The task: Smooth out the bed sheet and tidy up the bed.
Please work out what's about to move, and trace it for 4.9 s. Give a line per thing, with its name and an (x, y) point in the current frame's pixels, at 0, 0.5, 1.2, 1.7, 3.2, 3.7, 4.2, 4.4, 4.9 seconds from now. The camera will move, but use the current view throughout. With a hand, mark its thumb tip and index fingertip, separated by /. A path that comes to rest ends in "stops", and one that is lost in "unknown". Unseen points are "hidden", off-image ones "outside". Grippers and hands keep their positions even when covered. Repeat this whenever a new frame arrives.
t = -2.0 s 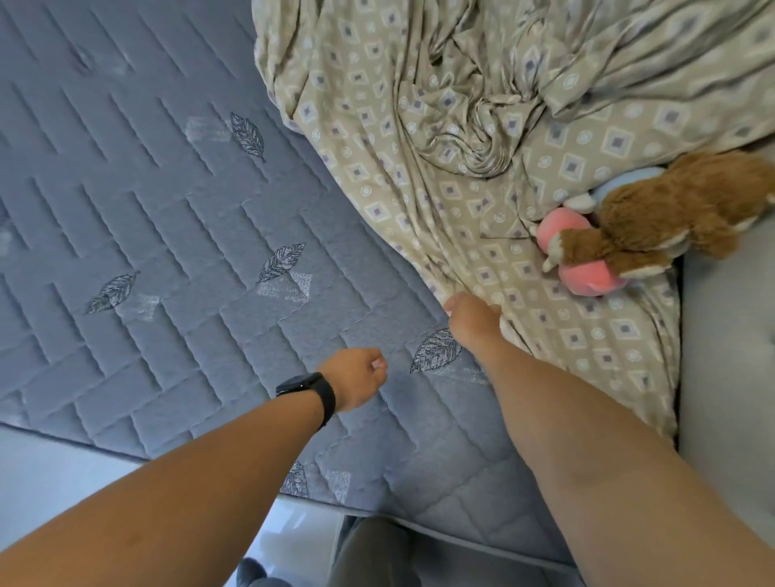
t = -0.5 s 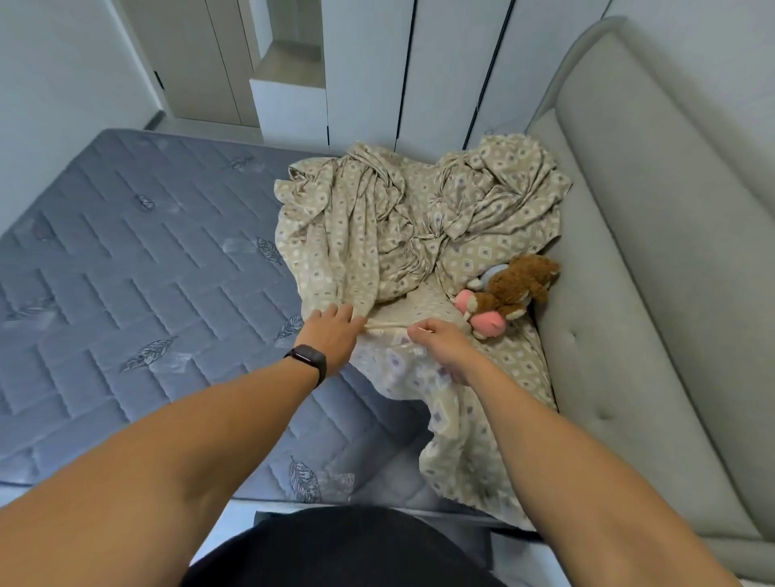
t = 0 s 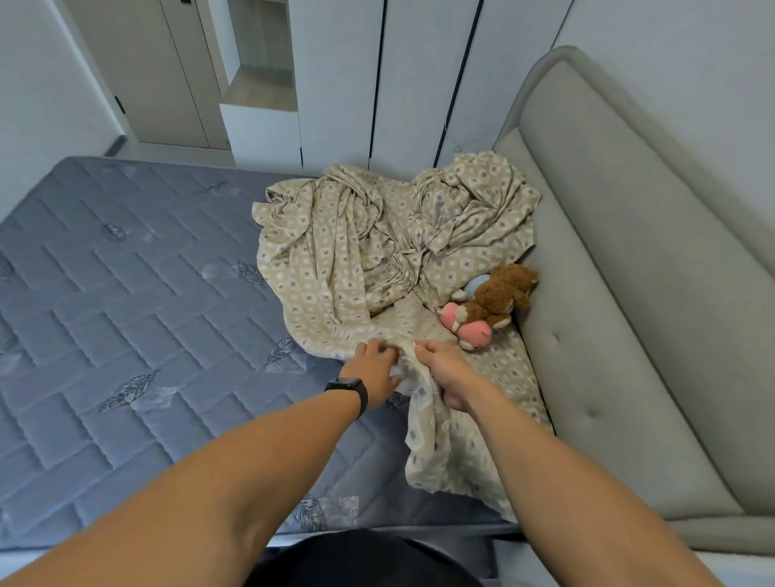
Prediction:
beige patterned bed sheet: (394, 290) (400, 293) (423, 301) (403, 300) (410, 289) (405, 301) (343, 307) (312, 324) (279, 368)
left hand: (398, 377)/(391, 357) (399, 356)/(400, 355) (373, 361)/(365, 365) (304, 381)/(299, 376) (376, 335)/(377, 330) (347, 335)/(350, 332) (254, 359)/(256, 362) (222, 368)/(233, 372) (167, 434)/(144, 445)
right hand: (417, 351)/(406, 352) (424, 347)/(418, 351) (378, 376)/(377, 382) (414, 366)/(411, 370) (394, 304)/(395, 337) (351, 373)/(366, 366) (290, 375)/(286, 387) (242, 425)/(260, 431) (303, 501)/(316, 503)

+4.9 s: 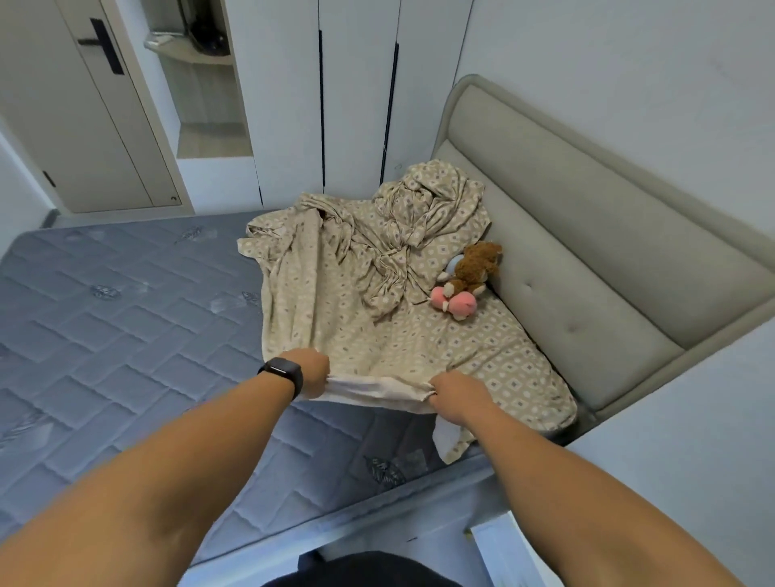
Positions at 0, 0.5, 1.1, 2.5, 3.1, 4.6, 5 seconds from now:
beige patterned bed sheet: (387, 309) (397, 347) (319, 328) (270, 371) (234, 427) outside outside
left hand: (314, 382)/(306, 387) (331, 447)/(333, 452) (215, 373)/(226, 365) (92, 426)/(106, 427) outside outside outside
right hand: (432, 395)/(438, 398) (367, 454)/(364, 452) (386, 439)/(376, 435) (373, 481)/(361, 483) outside/(228, 584) outside outside

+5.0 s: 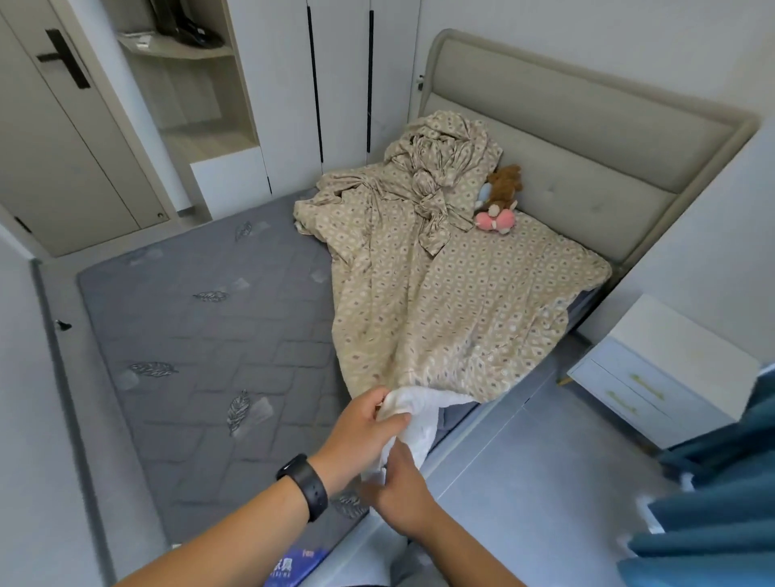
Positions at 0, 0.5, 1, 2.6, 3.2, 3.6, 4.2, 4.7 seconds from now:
beige patterned bed sheet: (430, 266) (385, 305) (407, 335) (329, 416) (305, 399) (300, 363) (324, 354) (263, 351)
left hand: (408, 415)/(388, 421) (335, 468)/(340, 457) (350, 481)/(367, 477) outside/(316, 581) outside (233, 583)/(254, 547) (233, 552)/(200, 569) (114, 563)/(85, 565)
right hand: (363, 477)/(356, 438) (352, 532)/(334, 505) outside outside outside outside outside outside

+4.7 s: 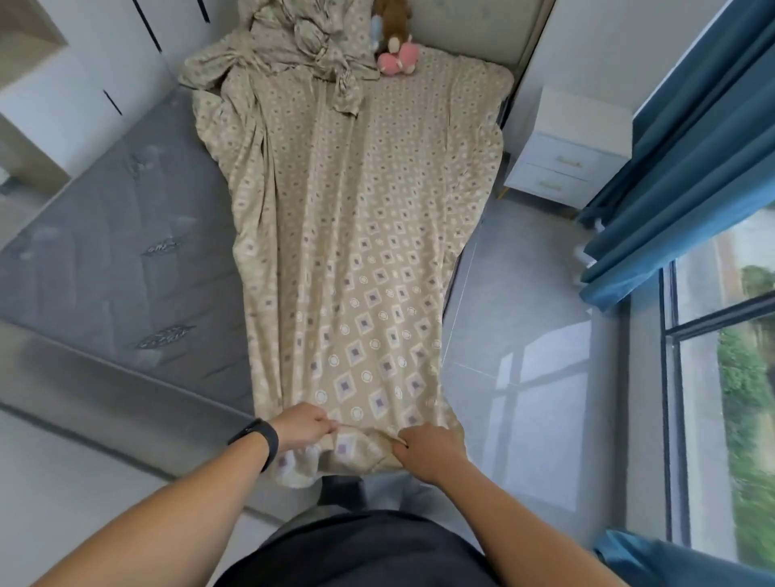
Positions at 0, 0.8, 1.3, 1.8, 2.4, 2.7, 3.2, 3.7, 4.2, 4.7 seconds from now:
beige patterned bed sheet: (351, 212) (366, 215) (366, 215) (366, 215) (366, 215) (366, 215) (366, 215) (417, 238) (293, 223) (293, 223)
left hand: (336, 422)/(318, 434) (362, 431)/(364, 431) (499, 390)/(501, 391) (514, 319)/(516, 327) (484, 266)/(488, 274) (481, 269)/(482, 273) (478, 284)/(457, 278) (498, 290)/(501, 293) (521, 254)/(525, 257) (580, 142)/(574, 149)
right hand: (393, 438)/(407, 457) (428, 422)/(423, 419) (548, 369)/(536, 371) (578, 306)/(564, 310) (518, 240)/(509, 245) (498, 242)/(490, 248) (467, 259)/(456, 262) (499, 258)/(513, 257) (536, 220)/(528, 228) (585, 117)/(581, 130)

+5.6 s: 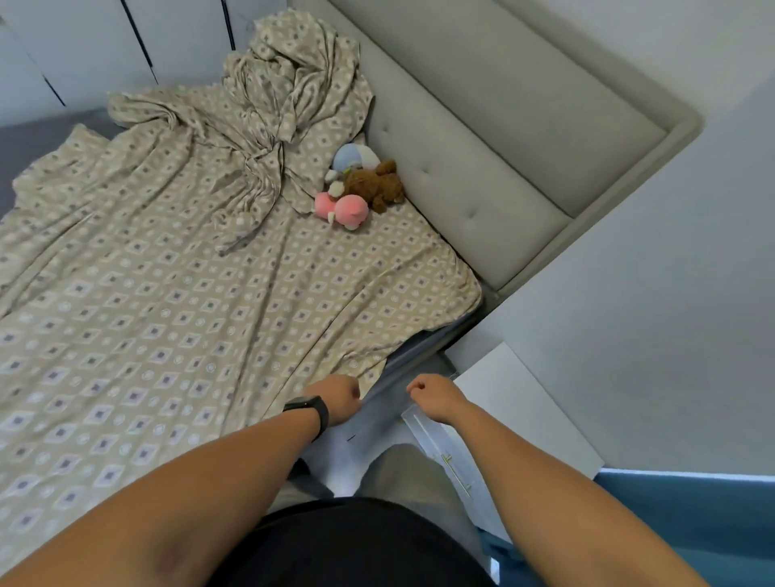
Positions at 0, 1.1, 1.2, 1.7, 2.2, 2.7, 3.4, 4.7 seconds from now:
beige patterned bed sheet: (218, 272) (336, 300) (338, 296) (345, 305) (97, 358) stops
left hand: (356, 400)/(354, 398) (389, 374)/(383, 369) (393, 368)/(393, 370) (431, 397)/(431, 393) (393, 342)/(396, 344) (185, 502)/(192, 483) outside unknown
right hand: (420, 392)/(417, 398) (412, 310)/(408, 312) (412, 304)/(409, 304) (471, 352)/(480, 348) (418, 337)/(420, 327) (175, 411)/(173, 420) outside unknown

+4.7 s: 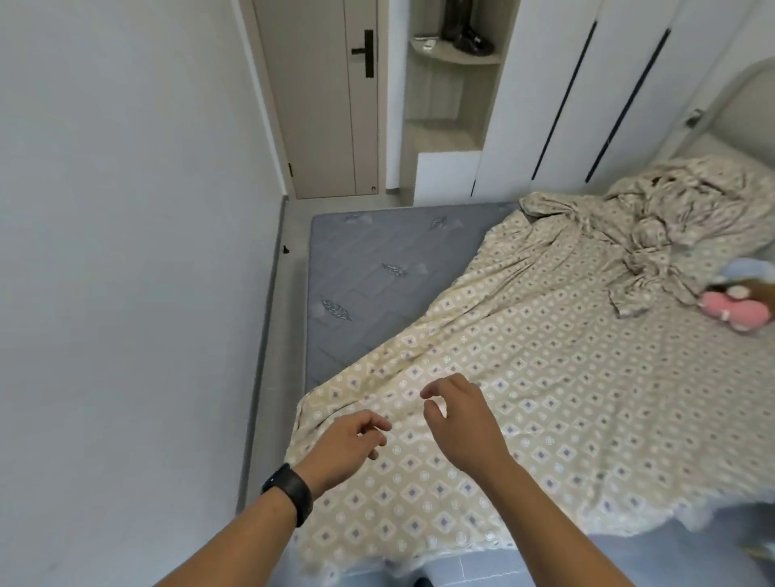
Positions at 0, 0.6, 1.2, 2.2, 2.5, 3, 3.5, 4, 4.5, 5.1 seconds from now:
beige patterned bed sheet: (557, 363) (557, 363) (557, 363) (557, 363) (557, 363) (557, 363) (557, 363) (481, 402) (500, 344) (543, 346)
left hand: (376, 433)/(390, 432) (353, 386)/(365, 392) (380, 360)/(387, 369) (352, 240)/(354, 247) (357, 214)/(360, 220) (356, 218)/(357, 223) (366, 248)/(367, 255) (362, 278)/(363, 282) (367, 254)/(370, 257) (350, 241)/(349, 242)
right hand: (430, 400)/(422, 396) (375, 402)/(381, 390) (377, 388)/(386, 383) (332, 253)/(345, 266) (337, 221)/(349, 236) (349, 258)/(357, 264) (368, 305)/(375, 313) (394, 323)/(400, 330) (405, 270)/(392, 266) (431, 291)/(450, 296)

